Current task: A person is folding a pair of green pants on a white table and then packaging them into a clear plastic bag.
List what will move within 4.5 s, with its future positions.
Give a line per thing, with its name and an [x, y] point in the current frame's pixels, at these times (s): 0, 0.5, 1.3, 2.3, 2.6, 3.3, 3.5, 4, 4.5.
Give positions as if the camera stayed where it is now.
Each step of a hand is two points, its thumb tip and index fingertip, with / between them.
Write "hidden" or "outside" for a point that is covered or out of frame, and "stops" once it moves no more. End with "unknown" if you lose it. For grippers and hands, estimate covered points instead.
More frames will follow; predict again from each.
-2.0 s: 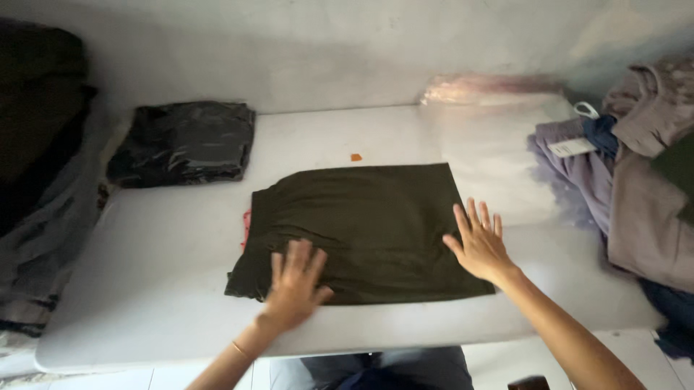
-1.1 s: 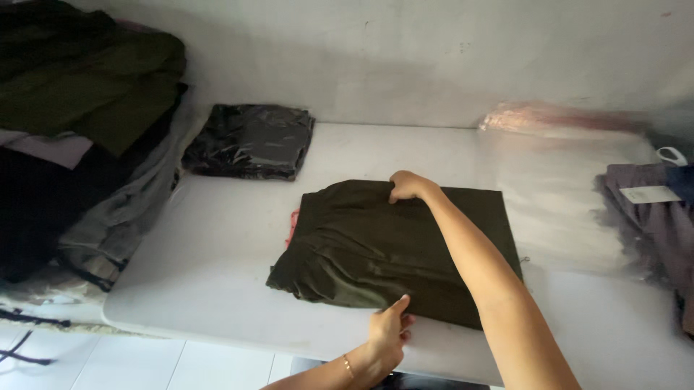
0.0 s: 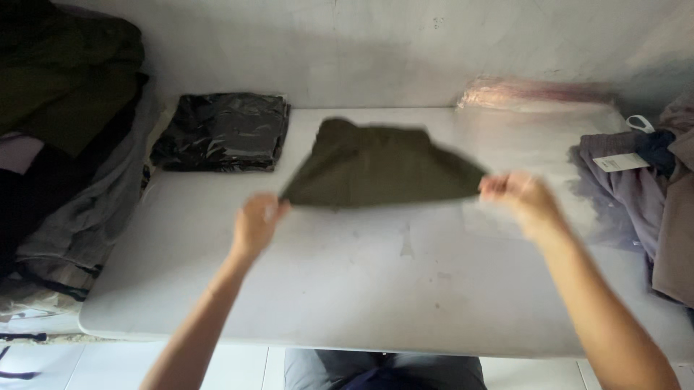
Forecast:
dark green pants: [380, 170] [379, 225] [382, 251] [387, 254] [388, 254] [389, 255] [389, 252] [380, 252] [380, 252]
left hand: [285, 203]/[276, 200] [301, 270]/[289, 274] [354, 247]/[349, 221] [386, 224]/[389, 195] [388, 224]/[385, 202] [388, 211]/[378, 201] [379, 210]/[364, 201] [377, 230]/[375, 206] [361, 233]/[349, 200]
right hand: [485, 196]/[487, 184] [462, 267]/[460, 262] [405, 238]/[415, 207] [387, 199]/[393, 214] [400, 215]/[403, 207] [399, 210]/[407, 206] [408, 220]/[423, 209] [385, 241]/[392, 211] [410, 237]/[429, 213]

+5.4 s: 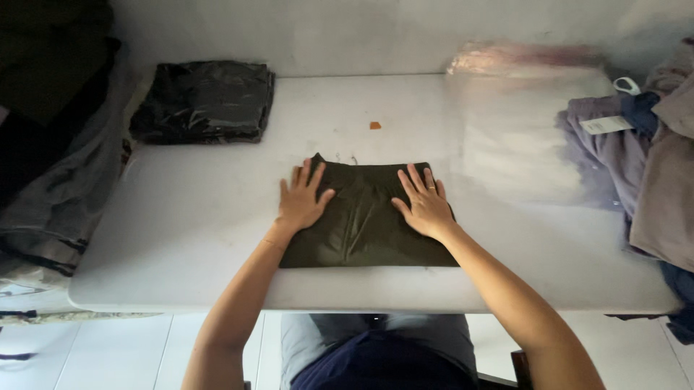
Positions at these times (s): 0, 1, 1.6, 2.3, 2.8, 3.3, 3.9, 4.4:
dark green pants: [367, 217] [366, 158] [375, 223] [378, 223] [376, 225] [376, 225] [376, 228] [380, 230]
left hand: [332, 189]/[322, 165] [292, 167]/[285, 154] [300, 273]/[304, 273] [325, 286]/[323, 268] [340, 219]/[352, 210] [353, 214]/[335, 180] [310, 182]/[302, 177] [347, 208]/[343, 177]
right hand: [393, 200]/[400, 174] [440, 166]/[451, 154] [457, 259]/[450, 261] [435, 276]/[430, 256] [393, 232]/[393, 210] [396, 208]/[424, 179] [421, 196]/[444, 179] [414, 253]/[425, 212]

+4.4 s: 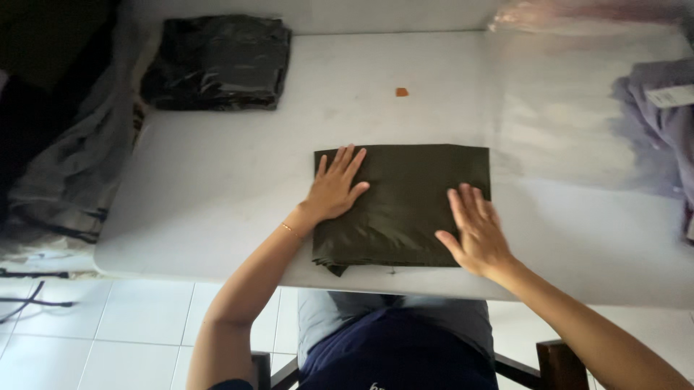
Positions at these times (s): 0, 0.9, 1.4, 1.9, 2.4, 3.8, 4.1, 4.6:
clear plastic bag: hidden hidden [590, 98] [577, 109] [457, 184] [377, 169] [354, 165] [344, 172]
left hand: [367, 185]/[364, 151] [370, 263]/[375, 220] [475, 180]/[473, 148] [494, 130]/[482, 138] [414, 177]/[388, 173] [409, 204]/[400, 180] [387, 189]/[380, 181] [398, 167]/[395, 164]
right hand: [438, 235]/[453, 191] [527, 151]/[545, 131] [547, 129]/[545, 118] [508, 152]/[496, 146] [531, 149]/[535, 125] [435, 135]/[449, 101] [432, 156]/[441, 126] [417, 181]/[433, 149]

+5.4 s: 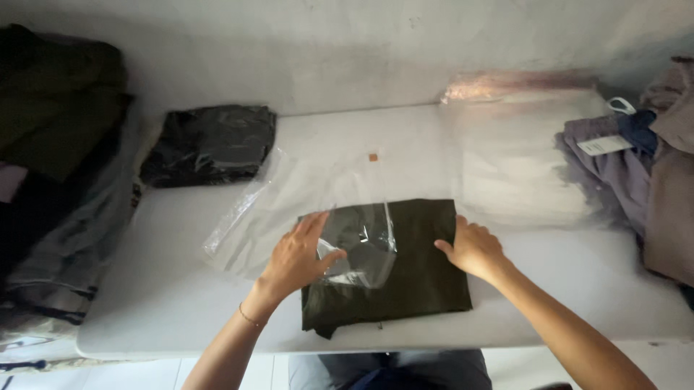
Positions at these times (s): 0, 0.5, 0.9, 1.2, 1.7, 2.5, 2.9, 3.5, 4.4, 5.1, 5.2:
dark green pants: [385, 264] [386, 265] [388, 261] [383, 261] [380, 249] [434, 253] [433, 257] [494, 210] [400, 223] [371, 233] [370, 236]
clear plastic bag: [304, 222] [318, 240] [318, 240] [318, 240] [318, 240] [318, 240] [294, 247] [304, 249] [279, 253] [281, 242] [279, 247]
left hand: [344, 254]/[327, 216] [316, 315]/[297, 301] [333, 308]/[304, 285] [353, 301]/[347, 300] [374, 322]/[376, 307] [313, 231]/[317, 205] [383, 242]/[369, 233] [388, 245]/[388, 248] [347, 223]/[345, 221] [413, 316]/[391, 287] [410, 306]/[377, 269]
right hand: [437, 244]/[460, 224] [437, 258]/[456, 263] [440, 266]/[454, 248] [442, 261]/[426, 266] [387, 294]/[409, 291] [494, 261]/[475, 239] [463, 281]/[470, 257] [563, 216]/[557, 220] [438, 234]/[434, 229] [415, 231]/[399, 225] [420, 227]/[413, 224]

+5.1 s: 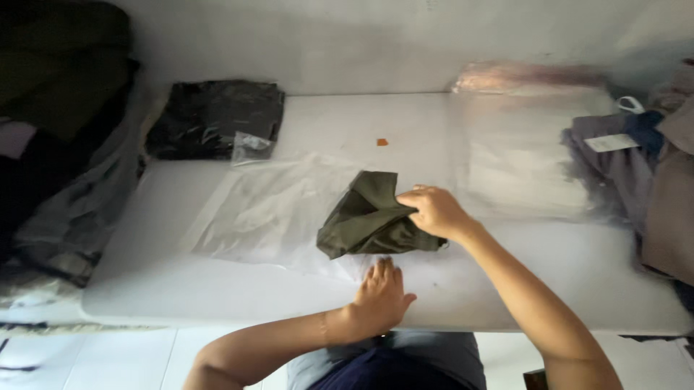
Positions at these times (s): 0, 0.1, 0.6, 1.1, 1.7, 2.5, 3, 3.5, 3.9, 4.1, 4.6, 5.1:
dark green pants: [374, 217] [373, 220] [354, 224] [323, 218] [317, 214] [304, 202] [343, 196] [354, 200] [357, 217] [357, 230] [362, 239] [363, 238]
clear plastic bag: [293, 214] [290, 220] [299, 228] [298, 228] [295, 220] [316, 231] [355, 228] [360, 219] [369, 214] [374, 224] [372, 235] [370, 228]
left hand: [414, 297]/[394, 268] [411, 288]/[379, 251] [419, 278]/[399, 255] [387, 195]/[391, 186] [423, 294]/[400, 254] [457, 367]/[447, 319] [292, 168]/[287, 169] [306, 201]/[305, 206] [310, 196]/[308, 210] [310, 206]/[304, 216] [324, 161]/[318, 168] [324, 173]/[318, 169]
right hand: [421, 215]/[405, 208] [426, 211]/[419, 208] [406, 227]/[384, 217] [365, 235]/[360, 231] [358, 210]/[343, 206] [354, 206]/[338, 201] [377, 199]/[373, 167] [391, 224]/[408, 190] [413, 248]/[410, 231] [413, 251]/[406, 252] [391, 227]/[385, 214] [374, 273]/[365, 241]

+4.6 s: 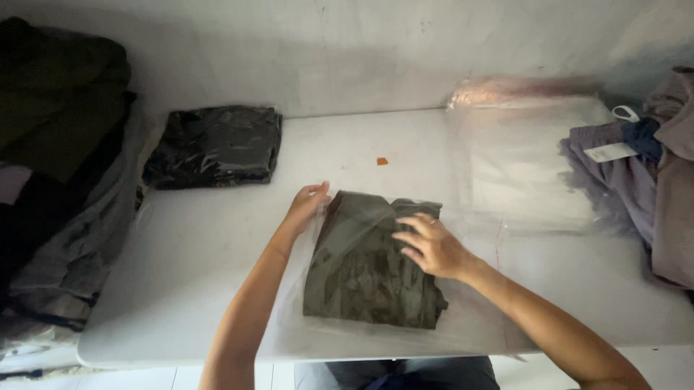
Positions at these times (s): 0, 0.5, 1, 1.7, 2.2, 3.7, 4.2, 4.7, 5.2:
dark green pants: [372, 262] [374, 262] [375, 276] [377, 270] [372, 269] [389, 229] [382, 233] [360, 236] [379, 249]
clear plastic bag: [393, 271] [397, 270] [398, 280] [396, 275] [394, 275] [402, 257] [398, 259] [387, 266] [411, 269]
left hand: [328, 183]/[321, 189] [328, 194]/[321, 190] [323, 191]/[321, 189] [327, 186]/[336, 182] [339, 190]/[337, 194] [459, 389]/[451, 379] [440, 371]/[433, 315] outside [321, 231]/[311, 239]
right hand: [401, 248]/[394, 235] [388, 300]/[376, 266] [407, 327]/[389, 321] [381, 269]/[381, 209] [372, 263]/[380, 223] [385, 285]/[371, 245] [374, 300]/[360, 269] [385, 273]/[345, 271] [402, 282]/[384, 286]

